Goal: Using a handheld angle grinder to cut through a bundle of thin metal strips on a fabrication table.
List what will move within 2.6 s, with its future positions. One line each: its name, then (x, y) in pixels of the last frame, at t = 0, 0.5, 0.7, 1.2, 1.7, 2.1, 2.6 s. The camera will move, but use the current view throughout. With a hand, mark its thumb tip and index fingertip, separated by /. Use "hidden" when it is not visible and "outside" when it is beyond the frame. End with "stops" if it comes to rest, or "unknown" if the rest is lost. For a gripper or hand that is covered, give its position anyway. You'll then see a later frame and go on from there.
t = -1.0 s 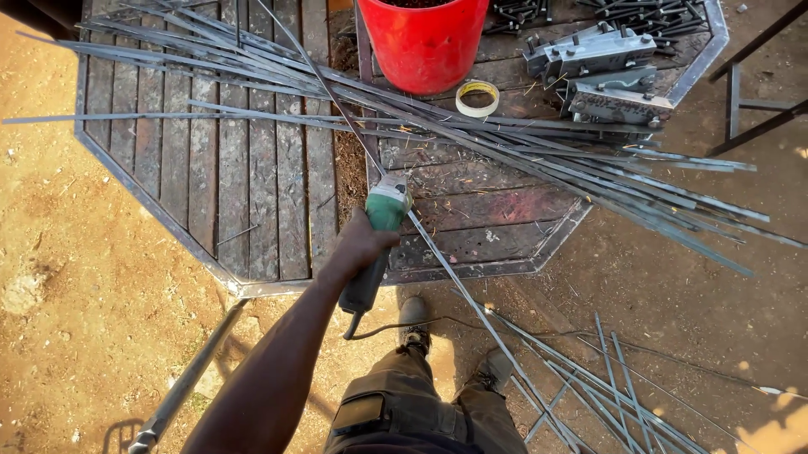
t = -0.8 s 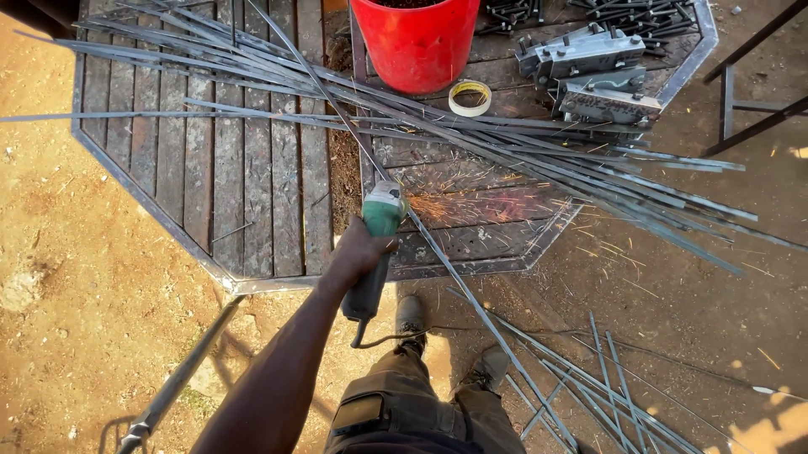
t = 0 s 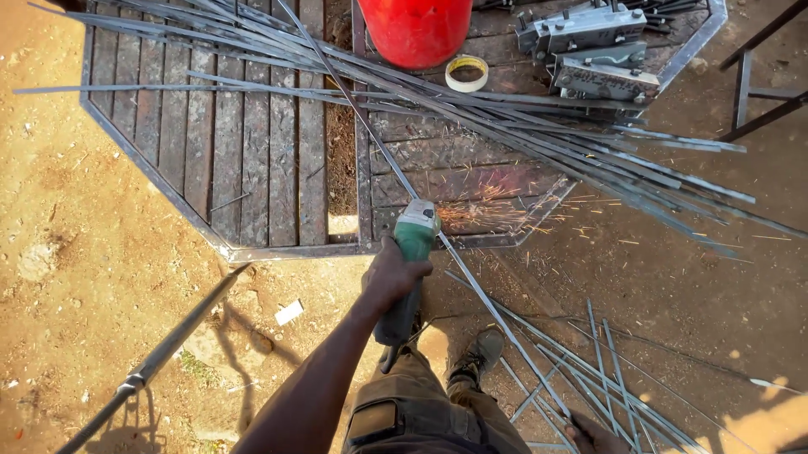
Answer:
green angle grinder: (407, 269) (441, 309) (455, 329) (488, 379) (470, 393) (354, 326) (300, 292)
long thin metal strip: (414, 197) (420, 205) (421, 209) (429, 217) (432, 208) (404, 175) (387, 153)
left hand: (435, 266)/(398, 244) (467, 309)/(434, 294) (484, 331)/(448, 312) (518, 389)/(482, 360) (493, 409)/(473, 368) (377, 321)/(361, 314) (318, 292)/(308, 290)
right hand: (565, 424)/(567, 411) (563, 418)/(566, 405) (563, 417)/(562, 402) (562, 409)/(552, 404) (575, 390)/(568, 392) (564, 370)/(586, 353) (493, 263)/(475, 259)

